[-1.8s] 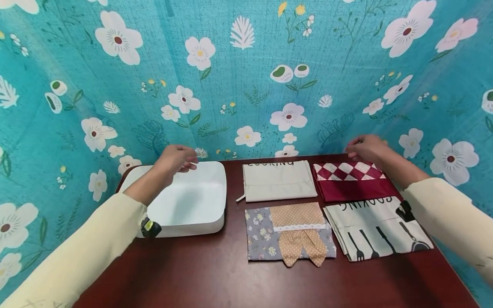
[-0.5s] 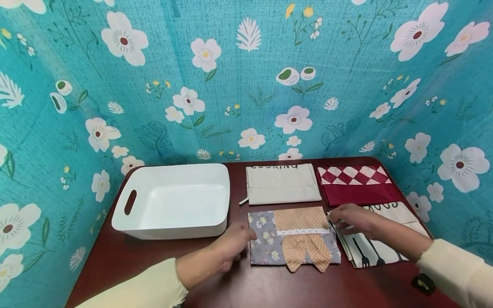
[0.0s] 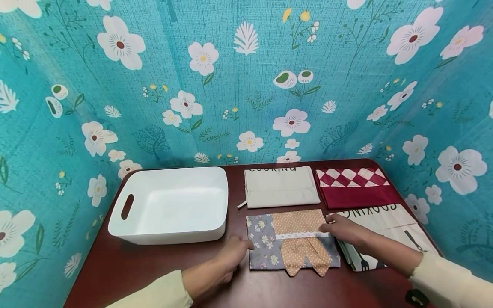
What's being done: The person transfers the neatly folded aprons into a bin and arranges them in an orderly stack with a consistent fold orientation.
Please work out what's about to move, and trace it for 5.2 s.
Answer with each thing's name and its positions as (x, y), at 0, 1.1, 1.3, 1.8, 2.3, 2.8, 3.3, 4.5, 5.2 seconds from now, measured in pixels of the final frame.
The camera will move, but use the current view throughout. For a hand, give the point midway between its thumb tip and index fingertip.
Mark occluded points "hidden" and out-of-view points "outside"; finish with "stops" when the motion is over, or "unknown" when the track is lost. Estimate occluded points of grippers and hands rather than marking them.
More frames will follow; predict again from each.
purple floral apron with orange bow: (292, 240) (286, 242) (287, 244) (292, 239) (294, 235) (295, 235) (295, 233) (289, 223) (278, 218)
left hand: (252, 244) (253, 237) (253, 237) (256, 237) (256, 232) (252, 233) (250, 230) (244, 219) (233, 212)
right hand: (327, 226) (321, 232) (323, 233) (329, 234) (332, 229) (334, 227) (334, 224) (331, 214) (321, 211)

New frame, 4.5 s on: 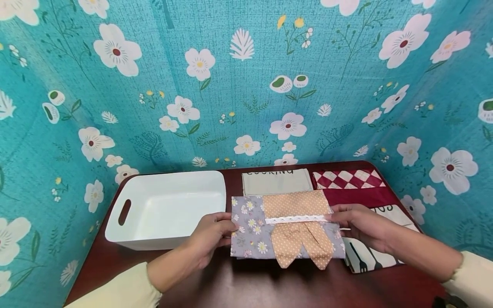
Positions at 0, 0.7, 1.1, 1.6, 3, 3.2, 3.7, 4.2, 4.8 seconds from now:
purple floral apron with orange bow: (287, 225) (276, 221) (270, 218) (262, 211) (241, 203) (237, 204) (232, 205) (224, 204) (215, 205)
left hand: (242, 222) (231, 215) (226, 212) (218, 207) (199, 196) (196, 197) (192, 198) (184, 196) (174, 196)
right hand: (328, 216) (318, 213) (313, 209) (306, 203) (289, 194) (285, 195) (279, 197) (274, 198) (265, 198)

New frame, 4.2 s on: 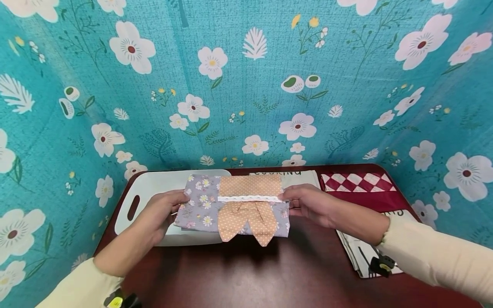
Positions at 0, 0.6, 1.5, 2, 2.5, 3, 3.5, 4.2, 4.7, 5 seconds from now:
purple floral apron with orange bow: (233, 204) (223, 203) (204, 200) (193, 201) (181, 198) (174, 198) (175, 199) (175, 200) (188, 212) (188, 212)
left hand: (193, 194) (184, 193) (167, 190) (156, 193) (145, 190) (138, 191) (137, 195) (136, 194) (129, 186) (140, 186)
right hand: (283, 199) (274, 199) (257, 196) (243, 193) (232, 192) (223, 190) (220, 190) (221, 192) (225, 180) (227, 182)

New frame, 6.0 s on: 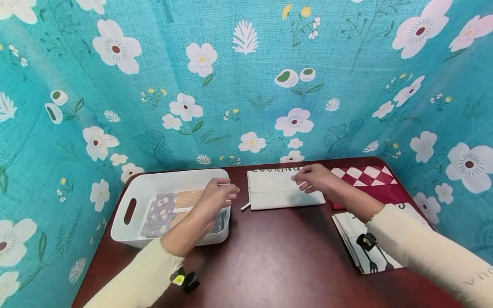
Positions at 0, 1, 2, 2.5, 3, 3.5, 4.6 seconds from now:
plain cream apron with COOKING lettering: (284, 188) (284, 188) (290, 184) (291, 185) (288, 186) (287, 187) (294, 181)
left hand: (237, 185) (258, 172) (254, 179) (259, 184) (255, 179) (255, 181) (258, 173)
right hand: (298, 180) (319, 172) (315, 174) (317, 176) (316, 175) (318, 175) (325, 171)

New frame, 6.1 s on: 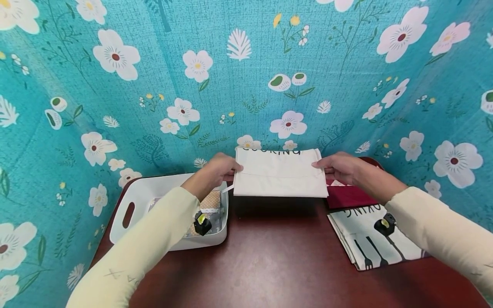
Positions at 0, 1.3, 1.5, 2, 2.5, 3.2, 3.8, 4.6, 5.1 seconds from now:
plain cream apron with COOKING lettering: (280, 172) (259, 174) (254, 174) (243, 177) (234, 181) (222, 185) (213, 188) (203, 193) (194, 196)
left hand: (244, 167) (219, 167) (214, 166) (202, 171) (195, 174) (184, 182) (175, 186) (166, 191) (157, 193)
right hand: (317, 165) (299, 164) (294, 164) (284, 167) (275, 170) (263, 172) (254, 175) (245, 180) (237, 184)

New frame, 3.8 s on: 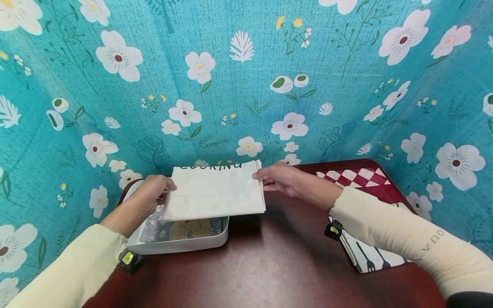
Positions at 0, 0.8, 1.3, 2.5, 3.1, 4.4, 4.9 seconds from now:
plain cream apron with COOKING lettering: (215, 190) (205, 195) (196, 198) (178, 202) (174, 204) (173, 204) (186, 218)
left hand: (176, 187) (168, 192) (158, 194) (136, 199) (133, 201) (131, 201) (131, 193)
right hand: (256, 177) (247, 182) (239, 186) (221, 190) (218, 191) (217, 191) (220, 187)

